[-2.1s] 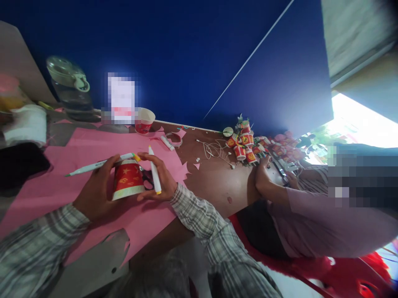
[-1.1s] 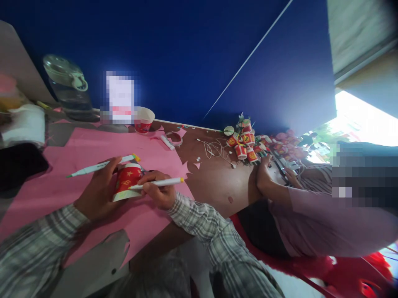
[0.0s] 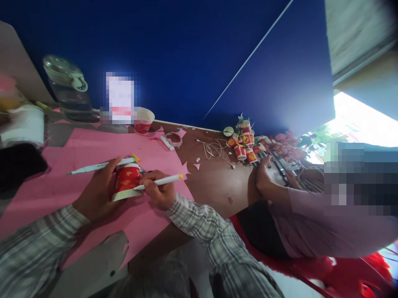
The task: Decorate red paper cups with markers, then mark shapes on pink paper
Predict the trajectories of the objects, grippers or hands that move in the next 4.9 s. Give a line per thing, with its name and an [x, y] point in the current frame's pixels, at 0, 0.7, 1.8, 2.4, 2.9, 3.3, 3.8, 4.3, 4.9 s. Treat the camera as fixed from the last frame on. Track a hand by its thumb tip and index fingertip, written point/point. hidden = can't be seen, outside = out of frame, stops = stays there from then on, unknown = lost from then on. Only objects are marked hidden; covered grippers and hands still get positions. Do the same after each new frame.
white marker with yellow end: [159, 182] [157, 182] [157, 182] [162, 176] [158, 175] [161, 173] [161, 177] stops
left hand: [134, 195]/[127, 156] [135, 193]/[128, 157] [136, 194]/[130, 158] [135, 193]/[129, 157] [136, 193]/[133, 160] [134, 195]/[124, 157] [129, 195]/[114, 155] [130, 194]/[117, 153] [132, 193]/[122, 156]
right hand: [145, 180]/[141, 182] [143, 181]/[138, 185] [145, 182]/[141, 186] [150, 173]/[146, 177] [146, 175]/[141, 170] [151, 170]/[146, 164] [156, 172]/[145, 166] [148, 176]/[145, 179] [147, 178]/[142, 181]

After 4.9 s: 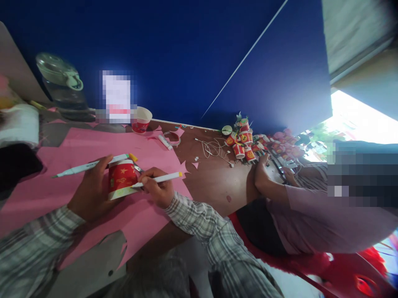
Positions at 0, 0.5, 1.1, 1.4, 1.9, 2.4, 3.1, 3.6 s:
left hand: [129, 193]/[119, 156] [128, 194]/[114, 155] [126, 195]/[110, 155] [125, 194]/[110, 153] [126, 194]/[112, 153] [126, 194]/[113, 155] [127, 195]/[114, 154] [124, 196]/[110, 154]

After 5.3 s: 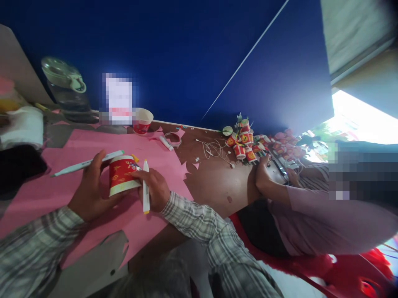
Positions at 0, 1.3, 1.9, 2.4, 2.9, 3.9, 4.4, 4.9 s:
white marker with yellow end: [146, 187] [168, 168] [153, 184] [153, 187] [156, 180] stops
white marker with teal end: [88, 163] [85, 166] [95, 166] [96, 168] [95, 166] [96, 166] hidden hidden
left hand: [125, 195]/[103, 152] [123, 195]/[101, 154] [129, 191]/[113, 155] stops
right hand: [139, 186]/[132, 173] [166, 165]/[155, 160] [138, 187]/[133, 187] [137, 188]/[132, 189] [142, 181]/[137, 182] [141, 181]/[137, 181] [139, 182]/[135, 184] [141, 184]/[137, 186]

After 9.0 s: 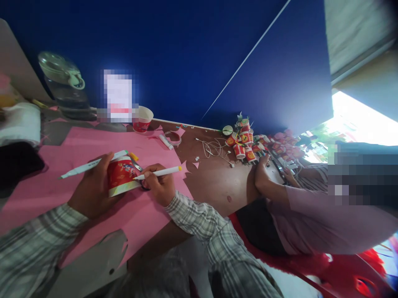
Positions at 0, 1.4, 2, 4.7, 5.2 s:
white marker with yellow end: [158, 173] [165, 172] [148, 183] stops
white marker with teal end: hidden [88, 163] [87, 162] hidden [100, 164]
right hand: [146, 172]/[143, 174] [155, 167]/[149, 159] [142, 182]/[134, 169] [135, 182]/[130, 182] [134, 185]/[129, 184]

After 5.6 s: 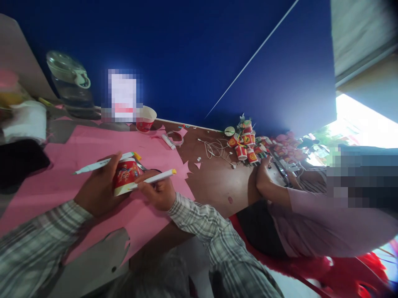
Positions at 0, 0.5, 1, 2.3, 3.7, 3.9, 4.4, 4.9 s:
red paper cup: [127, 175] [127, 175] hidden [127, 175] [127, 175] [124, 173] [122, 172] [134, 167]
white marker with yellow end: [152, 179] [154, 176] [156, 176] [157, 175] [165, 172] [160, 173] [153, 176] [158, 173]
white marker with teal end: [104, 163] [104, 163] hidden [104, 163] [103, 163] [97, 161] [93, 158] [90, 158]
right hand: [140, 183]/[136, 184] [141, 180]/[137, 180] [143, 179]/[140, 179] [145, 178]/[140, 176] [154, 170]/[149, 161] [147, 172]/[149, 158] [139, 184]/[142, 159] [152, 171]/[150, 160]

